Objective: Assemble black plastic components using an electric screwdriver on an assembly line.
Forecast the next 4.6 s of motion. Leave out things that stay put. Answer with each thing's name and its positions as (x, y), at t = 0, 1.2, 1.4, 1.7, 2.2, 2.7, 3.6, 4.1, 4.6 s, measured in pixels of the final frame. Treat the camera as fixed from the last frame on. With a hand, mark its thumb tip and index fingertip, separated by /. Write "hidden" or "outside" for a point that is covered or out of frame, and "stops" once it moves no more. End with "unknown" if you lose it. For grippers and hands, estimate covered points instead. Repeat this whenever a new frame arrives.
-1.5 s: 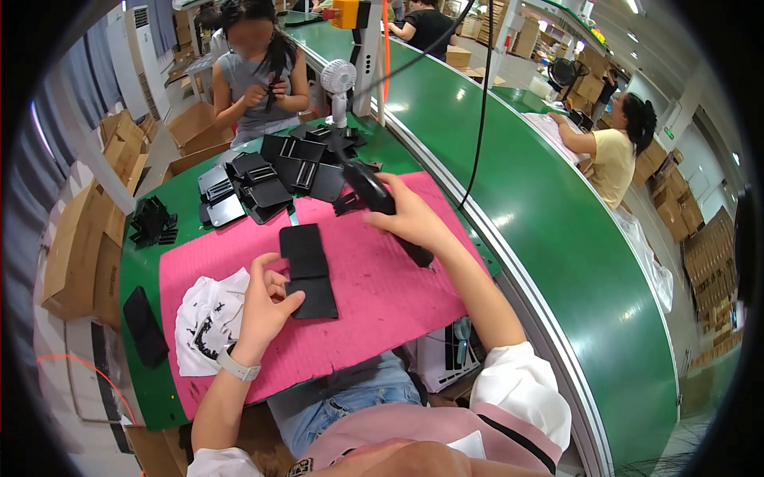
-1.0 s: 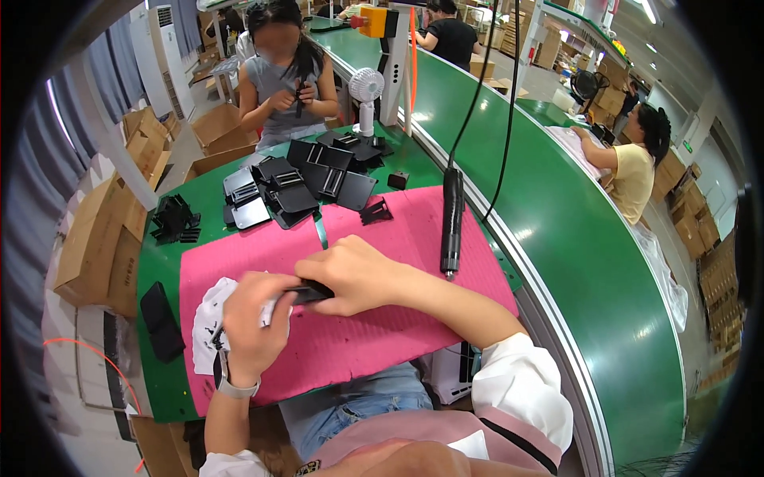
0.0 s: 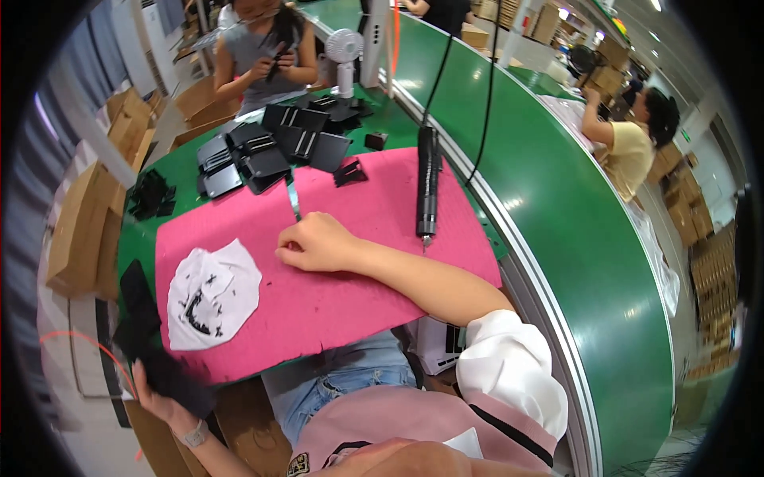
black plastic base with ribbed center: (258, 151) (258, 151) (258, 151) (258, 151) (254, 157) (260, 160) (254, 158) (214, 178) (219, 218)
left hand: (135, 369)/(137, 352) outside outside (156, 448)/(157, 442) outside/(219, 475) (193, 461)/(209, 452) (193, 451)/(207, 443) (175, 351)/(188, 287) (204, 230)/(205, 206)
right hand: (281, 251)/(285, 249) (304, 235)/(310, 234) (295, 245)/(300, 241) (282, 220)/(282, 213) (253, 155)/(261, 124) (264, 154)/(271, 136) (254, 158)/(270, 135) (236, 215)/(232, 164) (242, 268)/(239, 194)

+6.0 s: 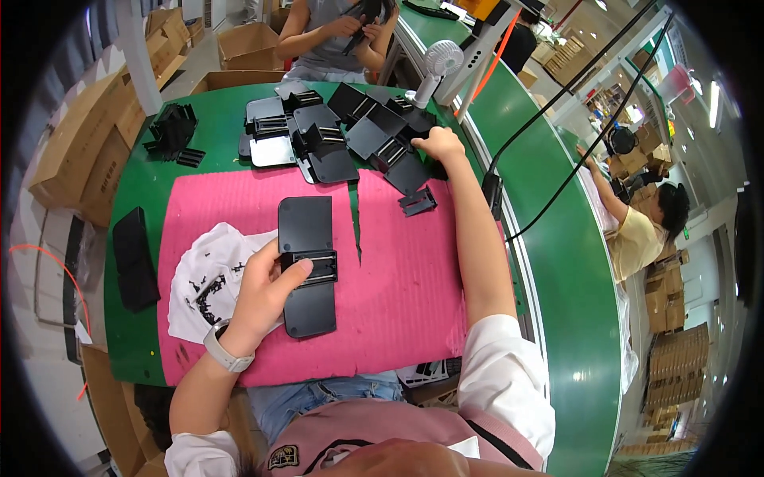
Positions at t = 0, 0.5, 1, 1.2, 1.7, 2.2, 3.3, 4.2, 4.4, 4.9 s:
black electric screwdriver: (492, 203) (492, 203) (492, 203) (492, 203) (492, 203) (492, 203) (485, 231) (480, 223) (485, 228) (487, 228)
black plastic base with ribbed center: (308, 266) (315, 268) (316, 269) (311, 269) (314, 254) (327, 270) (334, 286) stops
small black cover plate: hidden (425, 146) (345, 262) (331, 256) (329, 246) (332, 266) (337, 286) stops
left hand: (310, 264)/(314, 249) (313, 267)/(321, 252) (300, 248)/(315, 241) (300, 249)/(314, 241) (310, 249)/(312, 237) (292, 268)/(288, 254) (213, 275)/(212, 269) (220, 276)/(218, 271) (234, 292)/(229, 285) (241, 289)/(233, 283)
right hand: (414, 142)/(434, 140) (427, 155)/(437, 148) (364, 255)/(353, 248) (357, 255)/(336, 253) (345, 266)/(333, 245) (352, 282)/(339, 264) (476, 208)/(499, 197) (470, 208)/(498, 201) (474, 217)/(503, 211) (474, 232)/(513, 210)

